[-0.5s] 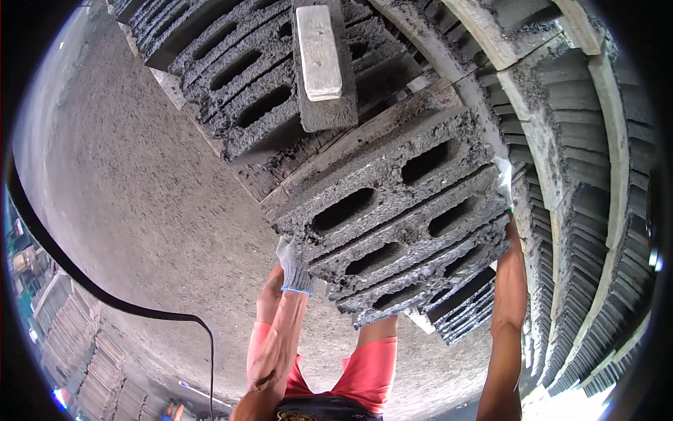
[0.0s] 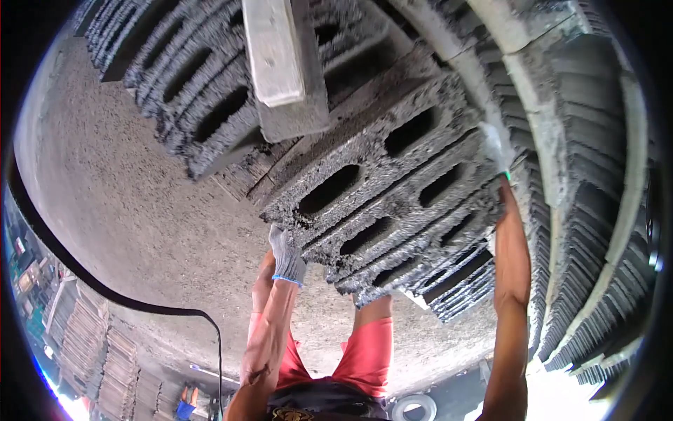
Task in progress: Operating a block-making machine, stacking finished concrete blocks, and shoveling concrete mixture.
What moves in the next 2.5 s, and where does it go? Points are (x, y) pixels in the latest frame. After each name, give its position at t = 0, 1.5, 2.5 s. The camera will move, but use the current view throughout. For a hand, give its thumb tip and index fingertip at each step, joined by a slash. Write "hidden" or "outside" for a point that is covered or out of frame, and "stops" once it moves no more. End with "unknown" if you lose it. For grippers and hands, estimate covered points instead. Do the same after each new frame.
wooden pallet with three concrete blocks: (381, 195) (389, 152) hidden
wooden hand float: (283, 58) (491, 111) hidden
left hand: (279, 243)/(284, 232) (301, 331)/(301, 334) (285, 339)/(288, 335)
right hand: (459, 129)/(463, 122) (479, 119)/(503, 114) (279, 242)/(281, 233)

